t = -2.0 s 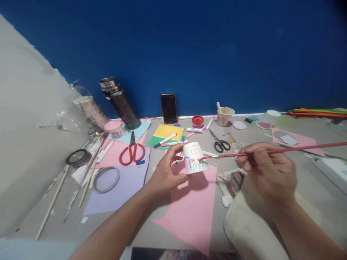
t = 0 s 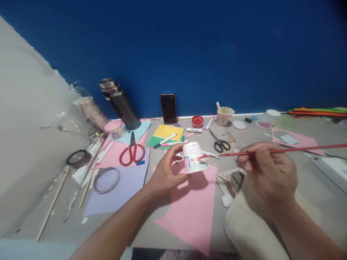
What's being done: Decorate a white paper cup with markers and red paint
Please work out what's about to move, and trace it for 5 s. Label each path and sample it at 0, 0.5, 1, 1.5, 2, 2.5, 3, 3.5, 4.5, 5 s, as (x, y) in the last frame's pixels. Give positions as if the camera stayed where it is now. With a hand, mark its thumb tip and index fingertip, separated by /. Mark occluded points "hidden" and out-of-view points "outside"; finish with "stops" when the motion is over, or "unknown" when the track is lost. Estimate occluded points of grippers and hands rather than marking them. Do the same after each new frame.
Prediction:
decorated white paper cup: (194, 157) (191, 157) (192, 157) (193, 158) (193, 158) (194, 159) (194, 158) (193, 158) (199, 162) (202, 169)
long red paintbrush: (274, 151) (275, 151) (275, 152) (274, 152) (274, 151) (274, 150) (275, 151) (276, 150) (250, 174) (226, 180)
left hand: (190, 174)/(187, 146) (188, 173)/(184, 146) (192, 174)/(186, 147) (192, 175)/(187, 147) (192, 174)/(186, 147) (192, 175)/(188, 148) (192, 175)/(187, 147) (192, 174)/(187, 148) (199, 183)/(191, 149) (200, 194)/(193, 146)
right hand: (258, 146)/(248, 151) (254, 147)/(247, 153) (254, 148)/(245, 154) (254, 148)/(244, 153) (254, 147)/(246, 153) (252, 147)/(244, 153) (254, 148)/(245, 154) (255, 146)/(246, 153) (220, 170)/(223, 146) (205, 187)/(207, 155)

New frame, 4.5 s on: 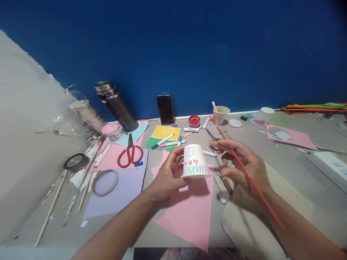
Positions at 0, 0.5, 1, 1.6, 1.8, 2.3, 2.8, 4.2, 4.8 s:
decorated white paper cup: (195, 161) (198, 167) (188, 159) (186, 157) (186, 158) stops
long red paintbrush: (244, 170) (222, 177) (264, 152) (255, 153) (254, 156) stops
left hand: (196, 181)/(188, 149) (197, 191)/(189, 146) (184, 174)/(183, 148) stops
right hand: (215, 167)/(218, 144) (202, 185)/(203, 153) (264, 147)/(241, 142) (237, 151)/(236, 152) (238, 155)/(236, 156) stops

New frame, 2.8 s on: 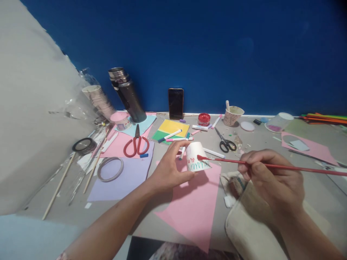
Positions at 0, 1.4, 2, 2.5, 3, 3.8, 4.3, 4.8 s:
long red paintbrush: (274, 166) (276, 166) (276, 165) (276, 165) (277, 166) (279, 160) stops
right hand: (252, 164)/(249, 163) (252, 162)/(249, 164) (254, 162)/(251, 162) (253, 161)/(250, 163) (249, 162)/(245, 164) (254, 153)/(252, 160) (251, 156)/(249, 161) (251, 156)/(249, 161)

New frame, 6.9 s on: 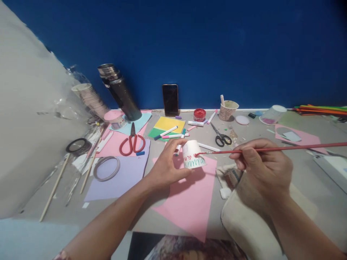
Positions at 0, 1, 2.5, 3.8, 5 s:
right hand: (243, 145)/(242, 153) (248, 145)/(246, 152) (250, 144)/(247, 152) (250, 143)/(247, 151) (253, 142)/(249, 150)

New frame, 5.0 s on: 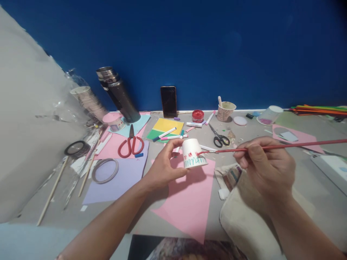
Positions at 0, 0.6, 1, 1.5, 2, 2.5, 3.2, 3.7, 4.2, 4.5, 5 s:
decorated white paper cup: (193, 154) (194, 154) (195, 155) (194, 154) (192, 151) (201, 161) (186, 153) stops
long red paintbrush: (273, 147) (275, 146) (275, 146) (275, 146) (281, 145) (230, 172) (269, 152) (269, 153) (267, 158) (257, 167) (258, 170)
left hand: (189, 170)/(187, 143) (190, 171)/(187, 143) (191, 173)/(188, 145) (190, 171)/(187, 144) (188, 168)/(185, 141) (196, 181)/(193, 148) (183, 163)/(184, 141) (185, 167)/(184, 142) stops
right hand: (249, 143)/(245, 151) (249, 141)/(247, 150) (248, 141)/(246, 151) (249, 142)/(246, 150) (263, 137)/(258, 142) (207, 183)/(210, 146) (248, 146)/(237, 137) (239, 148)/(234, 150) (237, 153)/(235, 154) (233, 163)/(230, 163) (230, 165)/(226, 166)

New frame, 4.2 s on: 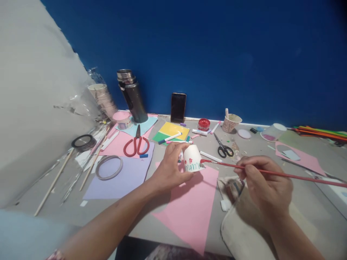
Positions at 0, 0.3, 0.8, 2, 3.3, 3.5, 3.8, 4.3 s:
long red paintbrush: (275, 173) (266, 181) (266, 183) (273, 172) (275, 170) stops
right hand: (245, 165)/(243, 165) (241, 174)/(239, 173) (237, 176)/(235, 176) (240, 166)/(239, 169) (238, 163)/(235, 170) (241, 162)/(238, 169) stops

